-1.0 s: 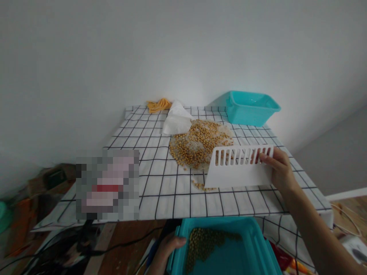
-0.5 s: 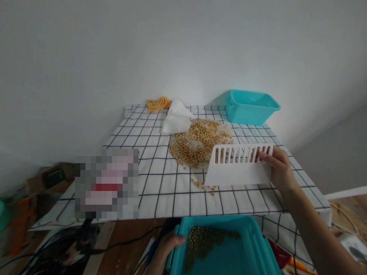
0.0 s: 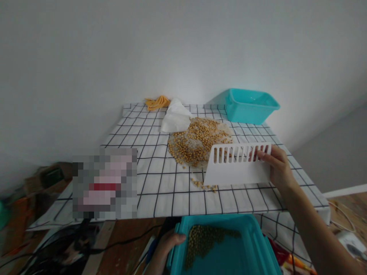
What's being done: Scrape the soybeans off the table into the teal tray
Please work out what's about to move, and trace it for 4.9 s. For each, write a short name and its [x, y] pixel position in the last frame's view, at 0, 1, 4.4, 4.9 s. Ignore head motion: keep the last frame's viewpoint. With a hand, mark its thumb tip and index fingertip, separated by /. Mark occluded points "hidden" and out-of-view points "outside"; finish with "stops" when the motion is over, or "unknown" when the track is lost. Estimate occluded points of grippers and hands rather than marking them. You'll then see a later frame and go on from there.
white slotted plastic scraper: [239, 164] [238, 168] [265, 189] [266, 185]
right hand: [257, 153]/[256, 157] [257, 155]/[257, 163] [290, 180]/[288, 183] [293, 179]/[292, 185]

